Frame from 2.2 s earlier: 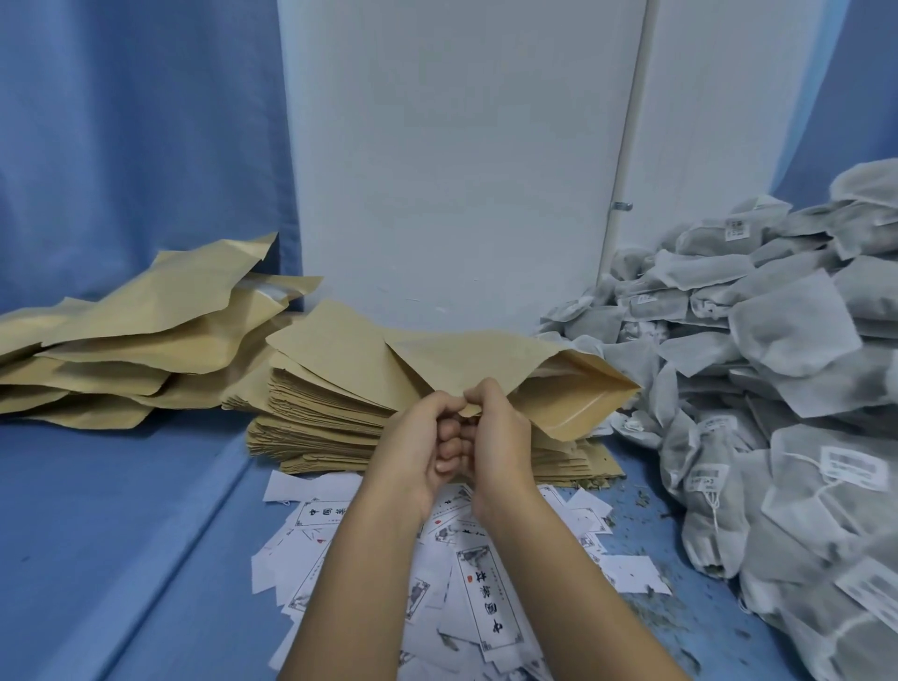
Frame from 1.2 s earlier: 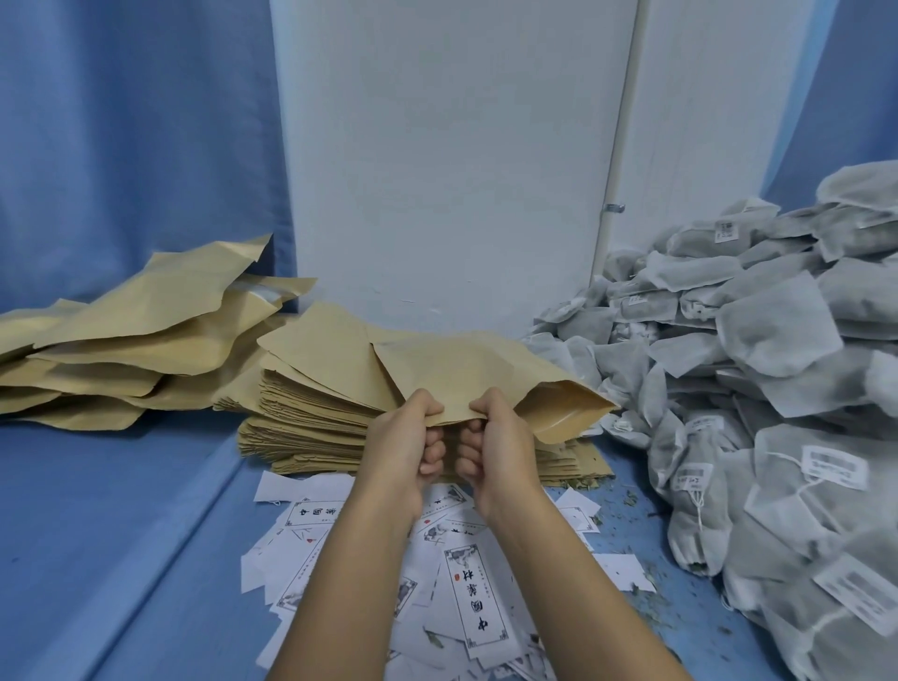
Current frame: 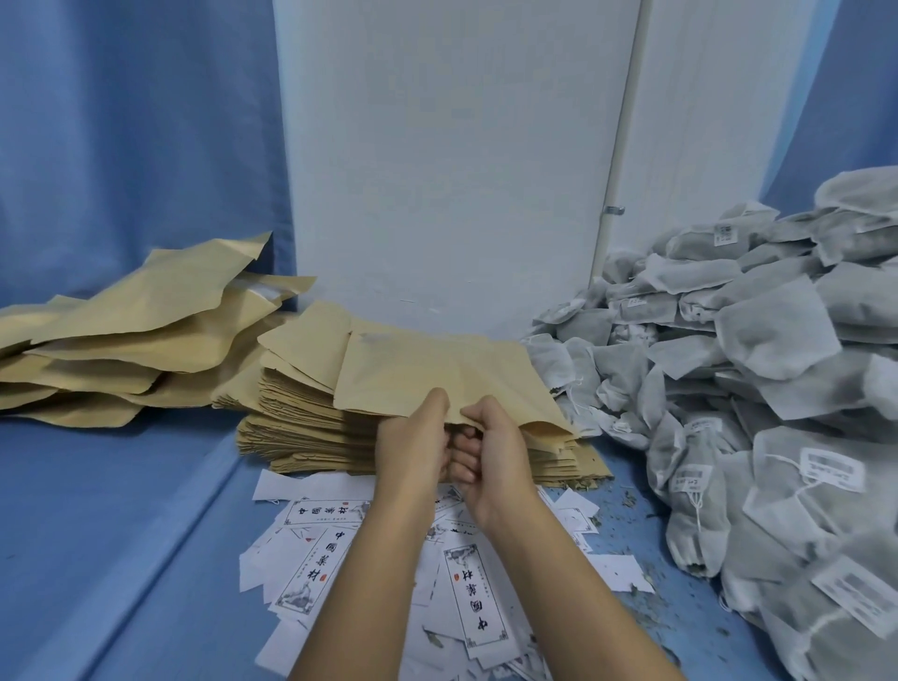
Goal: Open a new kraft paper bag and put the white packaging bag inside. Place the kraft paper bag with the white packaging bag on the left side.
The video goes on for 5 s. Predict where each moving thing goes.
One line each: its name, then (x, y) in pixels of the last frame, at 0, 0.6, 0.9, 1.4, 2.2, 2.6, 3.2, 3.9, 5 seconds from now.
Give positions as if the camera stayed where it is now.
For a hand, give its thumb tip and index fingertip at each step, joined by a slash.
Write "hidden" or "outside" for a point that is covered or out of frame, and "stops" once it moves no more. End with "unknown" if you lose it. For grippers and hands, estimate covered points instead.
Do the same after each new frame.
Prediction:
filled kraft paper bag: (442, 376) (414, 374) (395, 369) (390, 366) (397, 370) (433, 379) (448, 379) (375, 372) (127, 242)
left hand: (447, 408)/(450, 428) (435, 404)/(426, 419) (444, 409)/(438, 424) (444, 412)/(446, 428) (431, 398)/(440, 433) (433, 412)/(443, 436) (355, 402)/(371, 427) (381, 409)/(376, 394) (151, 286)/(157, 276)
right hand: (459, 415)/(474, 433) (476, 420)/(493, 434) (474, 417)/(480, 432) (460, 423)/(476, 433) (477, 407)/(482, 420) (473, 412)/(476, 424) (489, 409)/(494, 419) (469, 414)/(462, 414) (204, 290)/(193, 273)

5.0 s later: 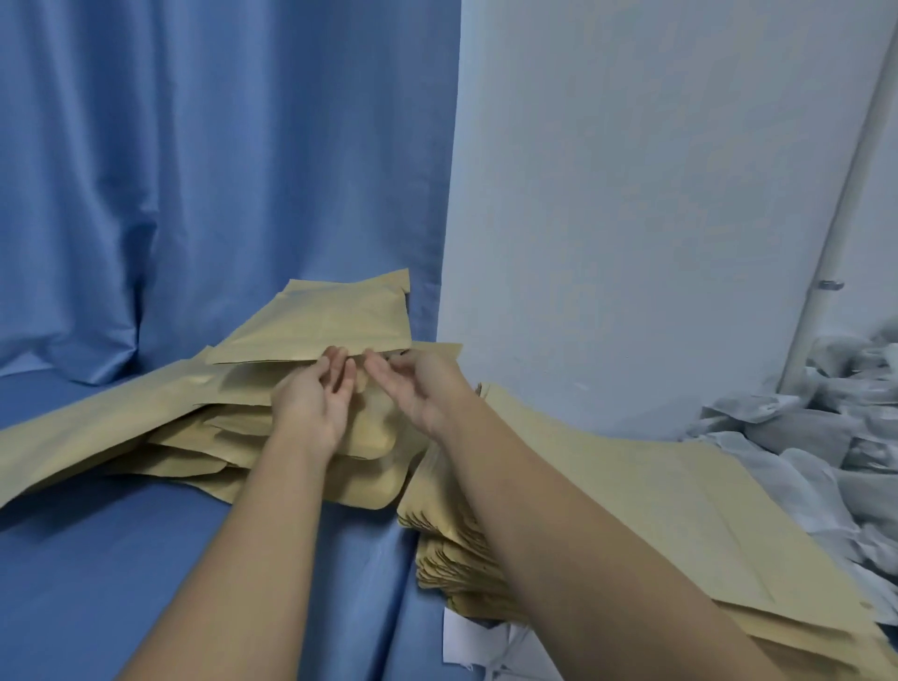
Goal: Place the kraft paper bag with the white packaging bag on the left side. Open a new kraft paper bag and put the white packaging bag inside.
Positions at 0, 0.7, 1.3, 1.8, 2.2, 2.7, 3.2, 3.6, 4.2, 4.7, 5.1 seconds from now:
filled kraft paper bag: (326, 320) (342, 333) stops
new kraft paper bag: (645, 513) (645, 513) (657, 509) (737, 343) (666, 492) (663, 488) (666, 489) (676, 491) (654, 491) (642, 388) (644, 459)
left hand: (333, 362)/(339, 352) (524, 479)/(538, 455) (562, 503)/(598, 507) (687, 536)/(772, 440) (760, 594)/(754, 564) (729, 559)/(716, 556) (718, 561)/(713, 545) (717, 564)/(704, 544) (587, 586)/(586, 498) (670, 549)/(703, 544) (642, 563)/(658, 537)
right hand: (388, 372)/(379, 353) (575, 548)/(584, 528) (733, 617)/(699, 600) (741, 592)/(709, 573) (756, 601)/(788, 595) (704, 572)/(733, 562) (726, 589)/(787, 610) (728, 598)/(796, 648) (801, 581)/(795, 572) (758, 627)/(711, 480) (814, 637)/(764, 495)

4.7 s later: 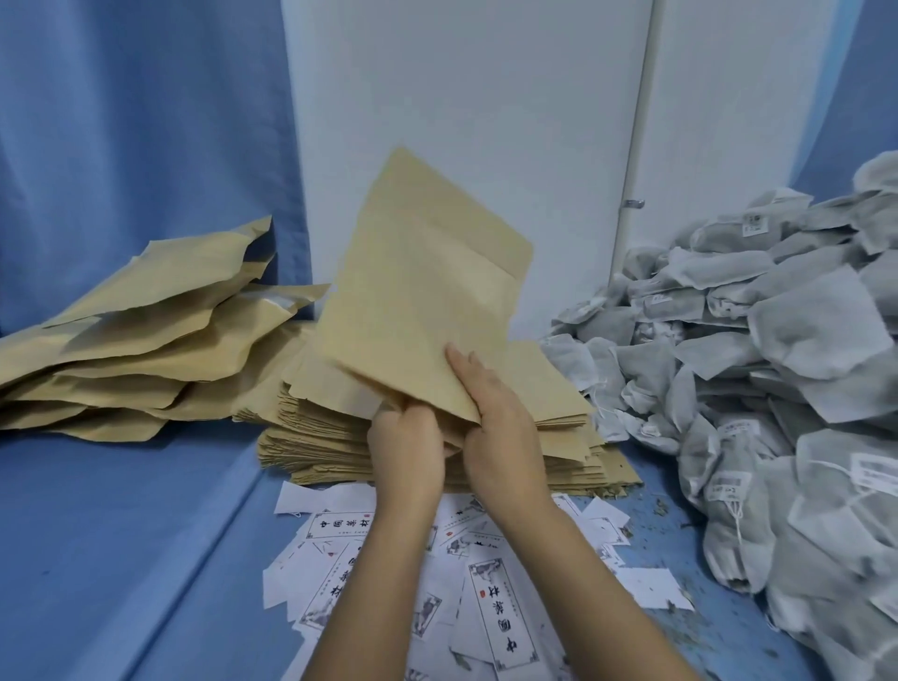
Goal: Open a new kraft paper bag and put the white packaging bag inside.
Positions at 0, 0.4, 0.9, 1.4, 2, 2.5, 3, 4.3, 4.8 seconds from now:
new kraft paper bag: (424, 288) (437, 346) (430, 376) (442, 365) (444, 382) (446, 374) (443, 372) (449, 371) (448, 385)
left hand: (420, 395)/(441, 387) (412, 413)/(421, 392) (378, 396)/(348, 336) (423, 386)/(412, 330) (392, 388)/(391, 338) (373, 415)/(369, 363) (402, 363)/(399, 325) (388, 458)/(408, 369) (374, 413)/(377, 356)
right hand: (481, 437)/(451, 342) (520, 439)/(494, 350) (519, 417)/(498, 367) (510, 383)/(502, 361) (531, 410)/(537, 367) (534, 416)/(536, 367) (545, 371)/(511, 359) (523, 410)/(490, 351) (512, 397)/(514, 338)

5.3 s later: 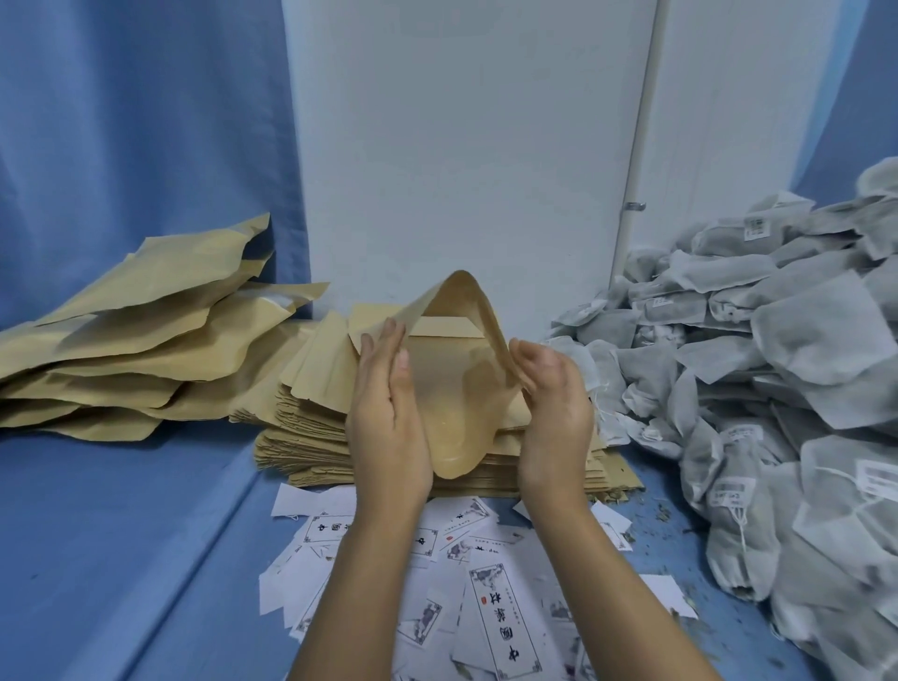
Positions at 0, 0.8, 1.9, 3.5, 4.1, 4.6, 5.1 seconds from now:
new kraft paper bag: (449, 365) (507, 318) (523, 300) (465, 350) (502, 355) (495, 334) (480, 327)
white drawstring sachet: hidden (593, 362) (609, 347) (521, 382) (501, 355) (484, 334) (476, 327)
left hand: (395, 352)/(396, 314) (432, 302)/(428, 291) (433, 294)/(449, 299) (441, 350)/(434, 336) (464, 343)/(459, 337) (409, 310)/(408, 305) (381, 313)/(391, 311)
right hand: (531, 349)/(519, 345) (577, 364)/(609, 357) (631, 364)/(637, 328) (531, 368)/(506, 372) (484, 345)/(475, 374) (467, 397)/(466, 404) (470, 447)/(475, 419)

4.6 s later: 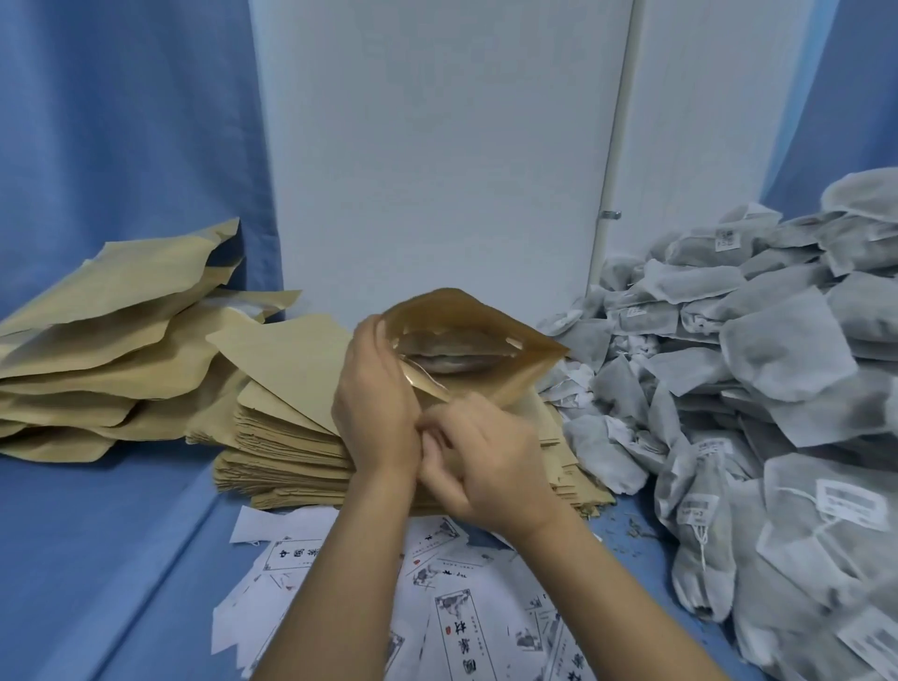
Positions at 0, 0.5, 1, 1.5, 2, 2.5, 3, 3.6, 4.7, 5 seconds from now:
new kraft paper bag: (463, 351) (447, 345) (467, 372) (510, 398) (516, 398) (510, 400) (468, 371) (439, 388) (485, 378) (486, 386)
white drawstring sachet: (452, 351) (443, 345) (454, 362) (486, 379) (496, 381) (491, 383) (453, 348) hidden hidden hidden
white drawstring sachet: hidden hidden hidden hidden hidden (617, 408) (588, 373) (541, 456) (505, 390) (497, 374)
white drawstring sachet: (606, 449) (606, 449) (606, 449) (606, 438) (667, 454) (658, 448) hidden hidden hidden hidden
left hand: (373, 328)/(374, 321) (342, 332)/(355, 329) (364, 355)/(372, 339) (418, 375)/(422, 355) (421, 377)/(424, 359) (407, 378)/(412, 360) (360, 370)/(362, 346) (387, 365)/(382, 346) (485, 375)/(481, 360) (461, 387)/(467, 357)
right hand: (431, 420)/(431, 426) (439, 467)/(445, 436) (521, 415)/(519, 417) (589, 446)/(613, 441) (592, 444)/(595, 417) (576, 453)/(566, 410) (599, 403)/(603, 353) (571, 433)/(534, 429) (479, 370)/(480, 391) (596, 362)/(564, 364)

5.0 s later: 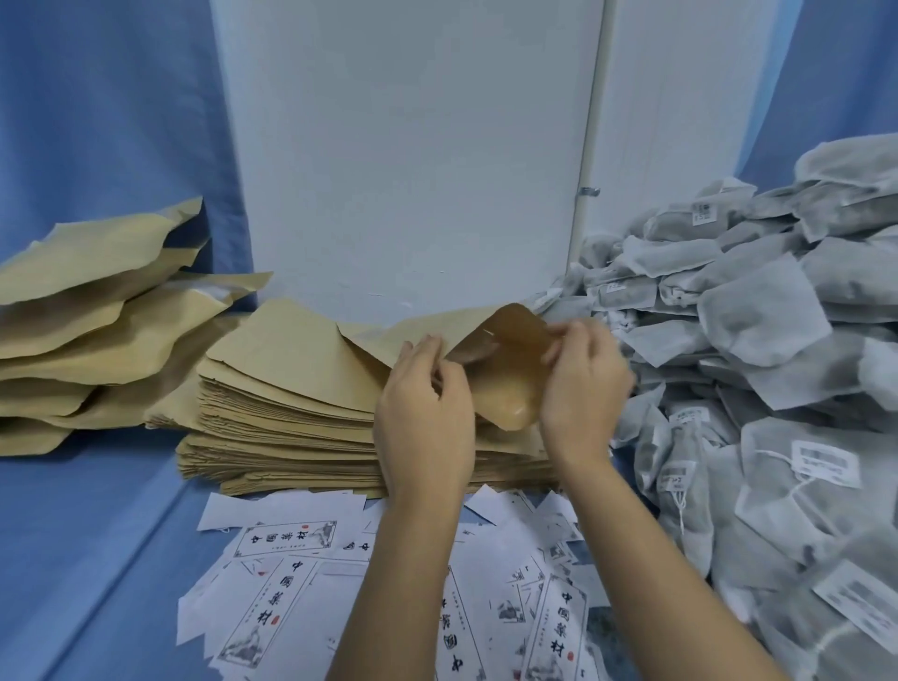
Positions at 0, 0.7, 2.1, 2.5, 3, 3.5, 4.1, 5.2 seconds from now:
new kraft paper bag: (463, 358) (487, 354) (458, 348) (474, 343) (469, 340) (453, 360) (444, 372) (443, 373)
white drawstring sachet: hidden (627, 417) (486, 356) (475, 356) (459, 357) (439, 358) (428, 361) (429, 363)
left hand: (437, 359)/(443, 328) (436, 347)/(441, 336) (432, 355)/(429, 337) (446, 351)/(446, 332) (432, 348)/(432, 331) (379, 363)/(387, 349) (363, 368)/(372, 352) (357, 371)/(369, 358)
right hand: (575, 330)/(542, 333) (592, 432)/(624, 409) (509, 350)/(501, 325) (478, 331)/(470, 330) (450, 327)/(436, 328) (414, 456)/(399, 485) (439, 523)/(442, 514) (404, 470)/(397, 463)

